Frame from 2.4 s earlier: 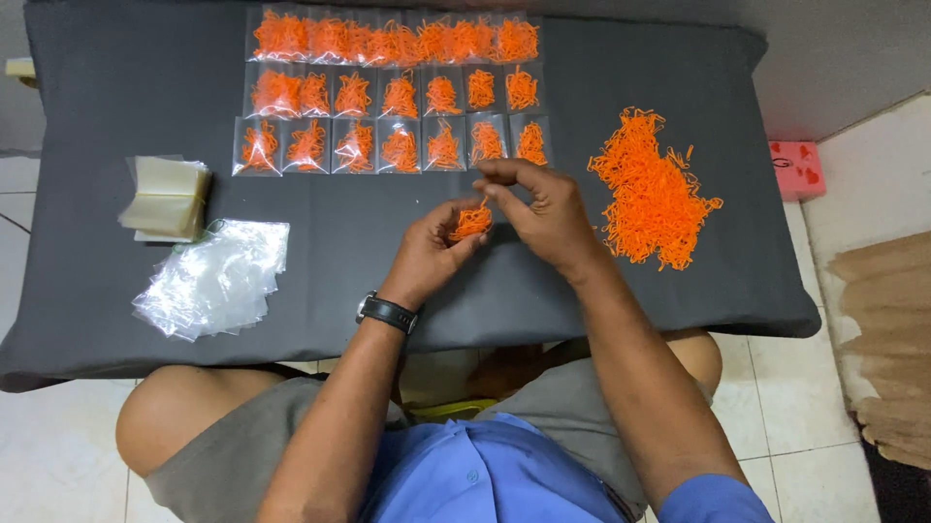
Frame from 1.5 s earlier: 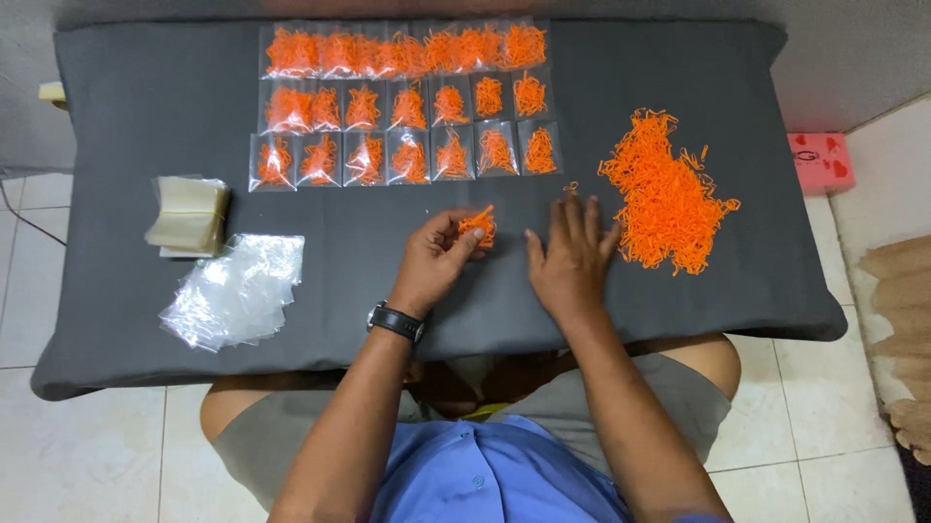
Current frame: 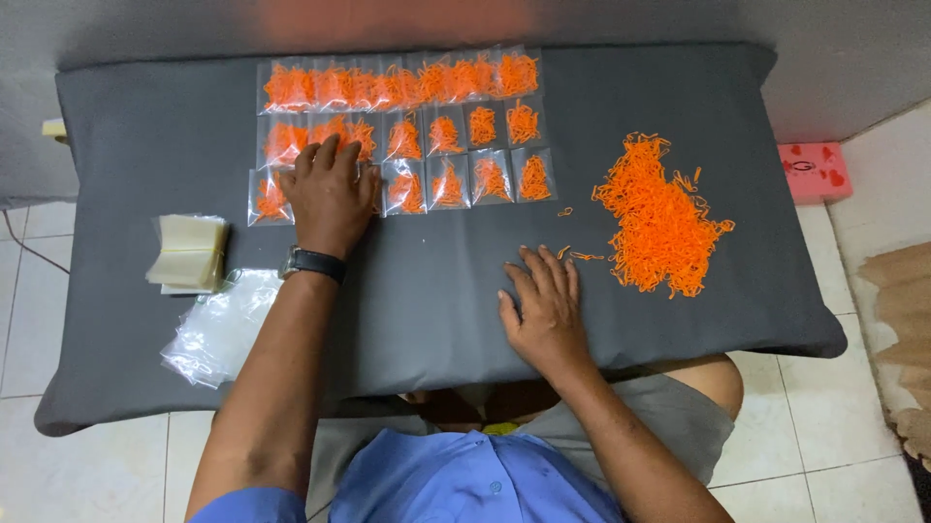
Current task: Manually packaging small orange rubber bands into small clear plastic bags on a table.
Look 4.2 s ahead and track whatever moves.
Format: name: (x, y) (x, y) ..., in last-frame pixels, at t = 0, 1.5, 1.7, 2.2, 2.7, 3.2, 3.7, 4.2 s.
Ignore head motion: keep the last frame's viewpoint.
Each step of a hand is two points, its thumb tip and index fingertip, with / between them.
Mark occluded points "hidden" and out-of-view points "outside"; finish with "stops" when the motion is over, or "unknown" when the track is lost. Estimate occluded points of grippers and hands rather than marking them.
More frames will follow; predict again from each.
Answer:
left hand: (374, 170)/(358, 146) (287, 333)/(263, 312) (269, 327)/(260, 312) (206, 338)/(209, 324) (259, 329)/(258, 318) (207, 314)/(198, 311) (248, 317)/(245, 314) (320, 340)/(280, 322)
right hand: (502, 295)/(508, 270) (550, 260)/(575, 231) (549, 260)/(569, 234) (550, 261)/(564, 235) stops

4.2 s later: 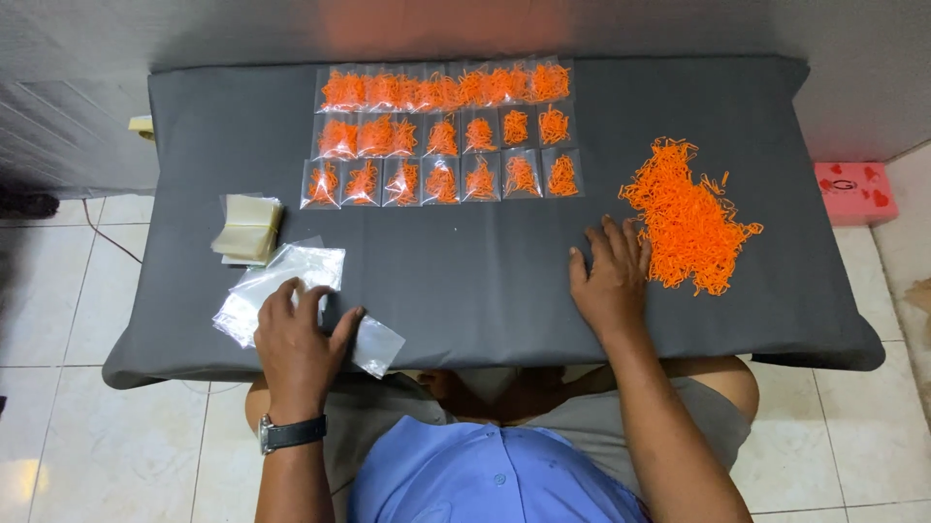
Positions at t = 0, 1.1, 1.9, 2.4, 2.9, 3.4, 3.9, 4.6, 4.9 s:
small clear plastic bag: (375, 346) (483, 275) (502, 285) (504, 282) (503, 281) (518, 278) (496, 256) stops
pinch of orange rubber bands: hidden hidden hidden hidden hidden hidden hidden (628, 228) (536, 237)
left hand: (356, 308)/(323, 290) (484, 279)/(465, 249) (502, 277)/(488, 243) (497, 273)/(499, 270) (497, 278)/(497, 257) (525, 304)/(521, 241) (507, 273)/(489, 226) (509, 273)/(495, 232) (508, 274)/(493, 232)
right hand: (574, 249)/(588, 230) (496, 286)/(496, 275) (509, 269)/(507, 279) (517, 271)/(524, 263) (521, 270)/(529, 269) (524, 272)/(508, 271) (644, 250)/(666, 238) (630, 238)/(631, 233) (541, 245)/(538, 238)

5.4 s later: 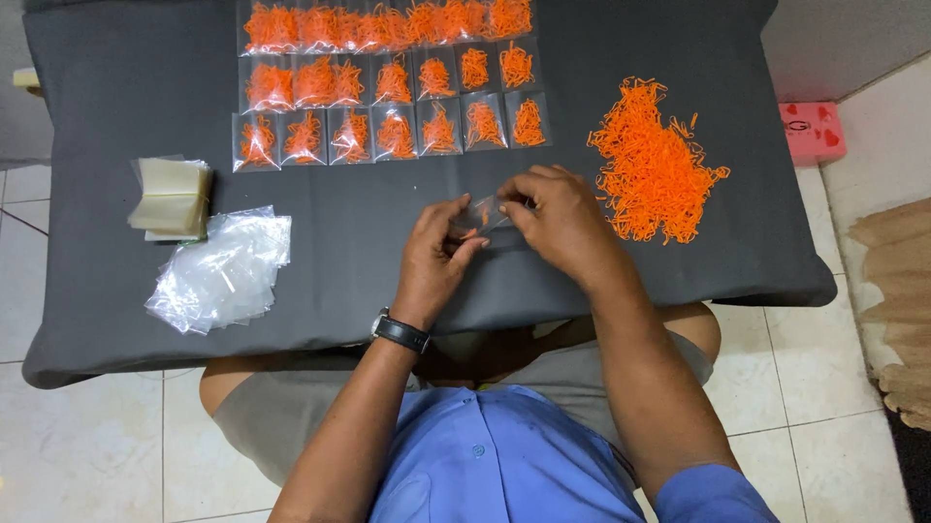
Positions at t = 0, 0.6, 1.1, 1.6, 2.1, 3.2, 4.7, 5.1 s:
small clear plastic bag: (476, 218) (473, 216) (471, 218) (475, 220) (468, 189) stops
clump of orange rubber bands: hidden hidden hidden (556, 188) (569, 161) (490, 184) hidden hidden
pinch of orange rubber bands: hidden hidden hidden hidden hidden hidden (603, 187) (501, 179)
left hand: (485, 239)/(467, 196) (483, 237)/(461, 192) (481, 239)/(458, 194) (483, 239)/(461, 195) (480, 209)/(461, 166) (486, 214)/(465, 167) (481, 209)/(455, 157) (488, 218)/(465, 162)
right hand: (506, 204)/(498, 196) (504, 199)/(491, 182) (640, 192)/(647, 186) (565, 183)/(566, 176) (580, 165)/(579, 161) (491, 175)/(485, 165) (614, 191)/(614, 184) (507, 164)/(508, 153)

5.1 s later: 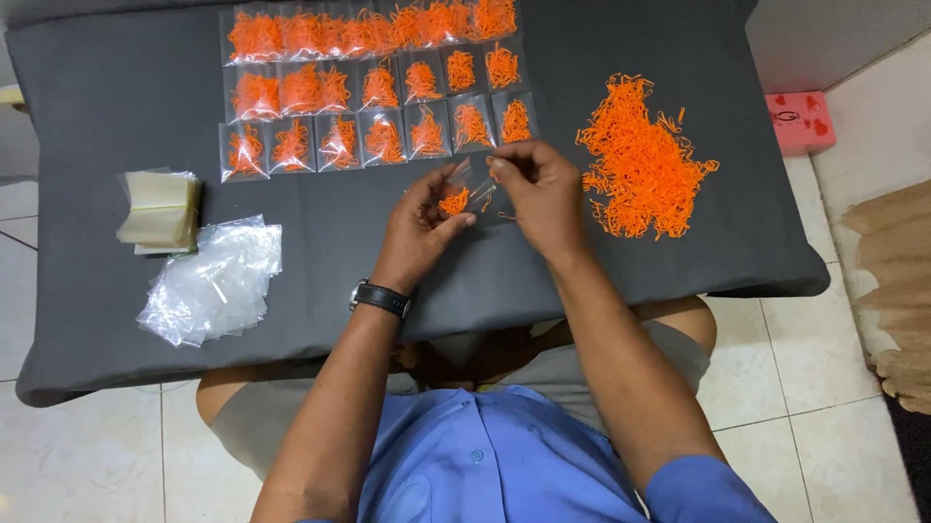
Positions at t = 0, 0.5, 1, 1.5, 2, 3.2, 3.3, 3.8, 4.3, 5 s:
small clear plastic bag: (460, 193) (456, 194) (453, 197) (455, 193) (434, 187) (450, 194) (452, 196) (453, 198) stops
pinch of orange rubber bands: hidden hidden hidden hidden hidden (605, 170) (584, 173) (476, 177) (473, 192) hidden
left hand: (477, 216)/(452, 161) (478, 219)/(450, 161) (471, 221)/(447, 162) (468, 218)/(442, 160) (451, 204)/(417, 151) (462, 215)/(432, 158) (465, 216)/(436, 158) (468, 223)/(446, 164) (460, 220)/(455, 169) (470, 219)/(461, 182)
right hand: (495, 161)/(495, 150) (475, 168)/(475, 158) (467, 174)/(458, 165) (509, 160)/(490, 147) (509, 207)/(517, 178) (607, 178)/(612, 167) (587, 176)/(592, 168) (479, 176)/(474, 164) (478, 179)/(472, 169) (466, 212)/(456, 161)

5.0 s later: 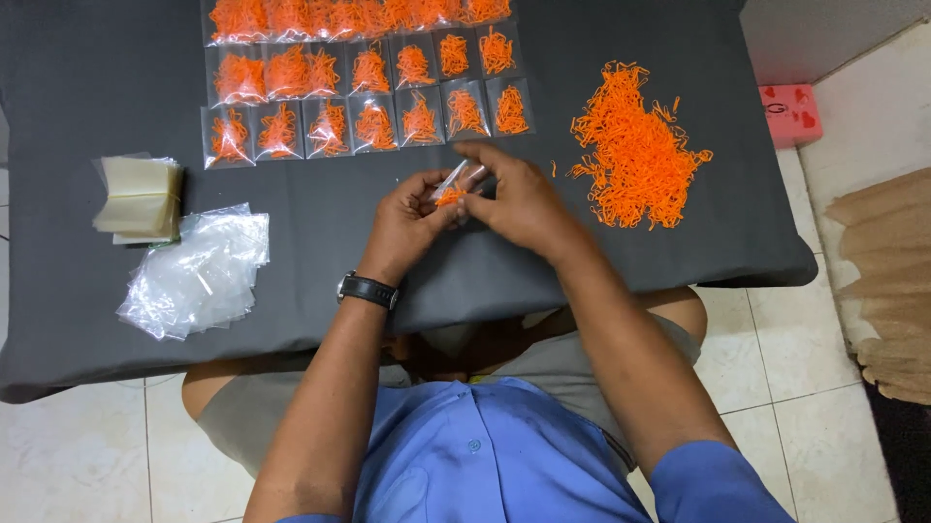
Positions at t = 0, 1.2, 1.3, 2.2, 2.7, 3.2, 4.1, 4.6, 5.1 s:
small clear plastic bag: (455, 189) (454, 193) (454, 193) (456, 196) (455, 196) (455, 196) (455, 195) (431, 186) (449, 193)
pinch of orange rubber bands: hidden hidden hidden (524, 159) (471, 169) (465, 179) hidden hidden hidden
left hand: (465, 209)/(456, 170) (463, 212)/(458, 183) (463, 211)/(458, 184) (466, 216)/(465, 180) (465, 217)/(465, 180) (466, 218)/(466, 179) (462, 208)/(462, 189) (446, 194)/(436, 164) (464, 207)/(463, 183)
right hand: (462, 201)/(452, 149) (509, 171)/(494, 130) (525, 176)/(518, 150) (525, 165)/(534, 151) (480, 172)/(472, 165) (482, 177)/(468, 175) (496, 168)/(471, 135) (468, 203)/(469, 181) (468, 165)/(472, 160)

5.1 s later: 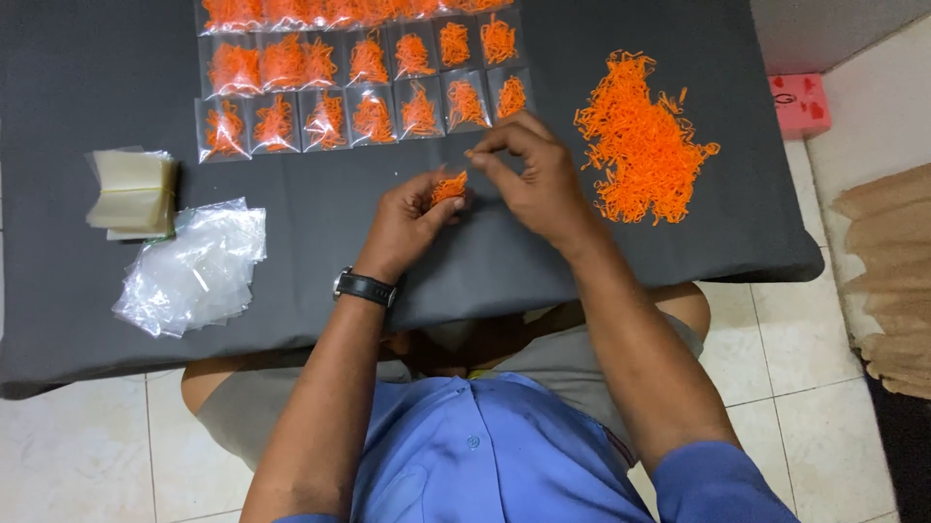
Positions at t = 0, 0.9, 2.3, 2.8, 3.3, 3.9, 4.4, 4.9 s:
small clear plastic bag: (449, 186) (448, 187) (446, 186) (447, 192) (449, 196) (446, 195) (443, 185) (423, 171)
pinch of orange rubber bands: hidden hidden hidden (629, 158) (470, 162) (456, 183) hidden hidden
left hand: (465, 201)/(464, 176) (461, 200)/(459, 177) (462, 200)/(458, 178) (460, 206)/(452, 172) (462, 213)/(461, 179) (463, 212)/(461, 177) (459, 200)/(453, 173) (432, 181)/(426, 159)
right hand: (469, 158)/(473, 153) (636, 170)/(640, 158) (623, 174)/(632, 165) (632, 165)/(632, 152) (469, 156)/(468, 142) (464, 183)/(453, 168) (510, 160)/(488, 144) (433, 272)/(450, 222)

